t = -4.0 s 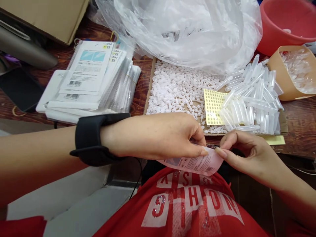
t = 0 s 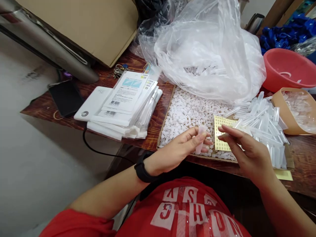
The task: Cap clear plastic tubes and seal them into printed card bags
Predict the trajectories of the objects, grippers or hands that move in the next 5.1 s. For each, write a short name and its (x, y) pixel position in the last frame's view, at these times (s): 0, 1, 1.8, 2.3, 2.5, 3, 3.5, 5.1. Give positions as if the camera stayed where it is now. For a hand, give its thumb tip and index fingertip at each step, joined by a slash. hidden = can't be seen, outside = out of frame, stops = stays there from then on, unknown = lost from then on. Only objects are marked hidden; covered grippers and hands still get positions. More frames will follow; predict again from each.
clear plastic tube: (200, 140) (199, 140) (204, 149) (229, 107) (222, 106) (204, 102) (199, 146) (198, 138)
left hand: (208, 133)/(209, 139) (202, 142)/(210, 135) (204, 152)/(214, 145) (231, 110)/(225, 105) (236, 114)/(231, 109) (217, 108)/(215, 113) (213, 149)/(212, 150) (216, 141)/(215, 146)
right hand: (226, 141)/(220, 127) (223, 139)/(222, 125) (220, 147)/(221, 129) (200, 144)/(193, 139) (199, 143)/(190, 140) (213, 137)/(207, 127) (219, 135)/(225, 126) (257, 133)/(259, 125)

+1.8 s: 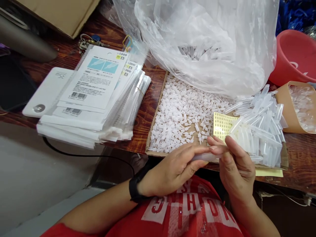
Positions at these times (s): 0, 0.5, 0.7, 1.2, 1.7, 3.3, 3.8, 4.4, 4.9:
clear plastic tube: (203, 157) (234, 105) (227, 104) (207, 100) (197, 152) (197, 143) (206, 159) (206, 164) (216, 164)
clear plastic tube: hidden hidden hidden hidden (208, 150) (207, 144) (215, 159) (216, 163) hidden
left hand: (204, 162)/(215, 152) (237, 110)/(229, 102) (239, 111)/(232, 104) (223, 108)/(218, 113) (214, 159)/(212, 156) (218, 150)/(214, 150) (227, 167)/(215, 167) (225, 173)/(217, 168) (231, 176)/(219, 182)
right hand: (222, 156)/(226, 137) (197, 145)/(189, 139) (196, 144)/(186, 140) (213, 139)/(207, 129) (222, 141)/(232, 133) (264, 138)/(267, 129) unknown

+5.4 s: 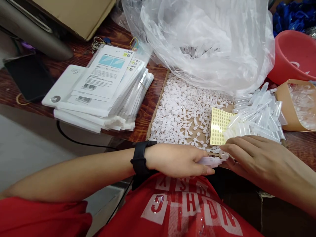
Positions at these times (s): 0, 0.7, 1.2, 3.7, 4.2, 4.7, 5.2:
clear plastic tube: (208, 161) (206, 159) (207, 162) hidden hidden hidden (201, 159)
small clear cap: (225, 157) (222, 158) (215, 161) hidden hidden hidden (209, 155)
left hand: (216, 173)/(201, 175) (212, 169)/(197, 170) (210, 169)/(200, 169) unknown
right hand: (229, 156)/(226, 156) (228, 158)/(224, 158) (216, 167)/(218, 158) unknown

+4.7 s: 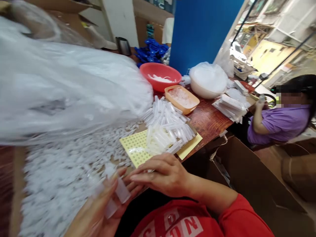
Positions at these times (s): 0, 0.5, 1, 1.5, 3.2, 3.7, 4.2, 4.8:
clear plastic tube: hidden (119, 201) (135, 228) outside (118, 180) (121, 183) (118, 187) (128, 184)
clear plastic tube: hidden (130, 187) (138, 206) (140, 210) (119, 172) (122, 175) (118, 179) (131, 177)
small clear cap: hidden (126, 189) (146, 221) outside (103, 179) (106, 184) (103, 189) (111, 187)
small clear cap: hidden (151, 177) (145, 199) (146, 205) (103, 170) (106, 174) (102, 180) (114, 178)
right hand: (141, 184)/(131, 179) (153, 180)/(144, 178) (144, 205)/(146, 199) (149, 208)/(153, 207) (126, 184)/(129, 168) (128, 185)/(133, 170) (122, 191)/(131, 171) (138, 192)/(145, 172)

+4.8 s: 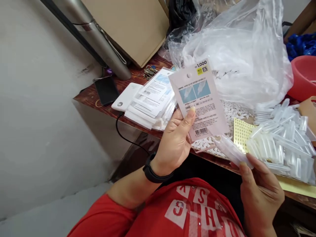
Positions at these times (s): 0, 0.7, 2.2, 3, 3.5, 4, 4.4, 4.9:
printed card bag: (198, 102) (211, 121) (222, 132) (224, 137) (220, 133) (224, 132) (227, 140) (229, 136)
white adhesive backing strip: hidden (221, 162) (225, 170) (225, 169) (224, 169) (224, 169) (222, 180) (218, 172)
left hand: (199, 107)/(201, 100) (209, 124)/(206, 112) (221, 136)/(222, 132) (223, 143)/(226, 138) (220, 137)/(222, 131) (222, 134)/(227, 130) (224, 151)/(218, 130) (226, 147)/(235, 138)
right hand: (238, 166)/(247, 157) (226, 159)/(236, 151) (228, 157)/(228, 159) (226, 152)/(231, 147) (226, 157)/(228, 145) (241, 171)/(250, 155) (237, 165)/(238, 156) (228, 168)/(228, 163)

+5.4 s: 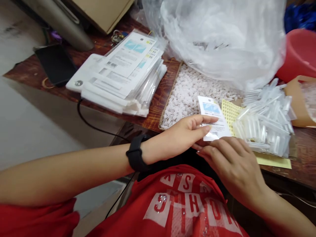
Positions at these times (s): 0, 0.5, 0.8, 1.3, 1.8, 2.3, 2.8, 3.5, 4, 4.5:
printed card bag: (214, 120) (206, 124) (205, 120) (205, 116) (203, 117) (211, 113) (204, 131) (203, 128) (201, 126) (201, 126)
white adhesive backing strip: (198, 149) (277, 86) outside (312, 67) (304, 62) hidden hidden hidden hidden hidden
left hand: (213, 127)/(219, 121) (206, 131)/(205, 127) (201, 129)/(202, 125) (202, 127)/(201, 123) (200, 126)/(199, 123) (209, 127)/(211, 118) (201, 143)/(206, 131) (196, 148)/(207, 130) (193, 149)/(204, 130) (195, 142)/(204, 132)
right hand: (203, 153)/(203, 152) outside outside outside outside (236, 140)/(225, 134) (228, 153)/(220, 152) (203, 150)/(203, 149) (201, 146)/(203, 147) unknown

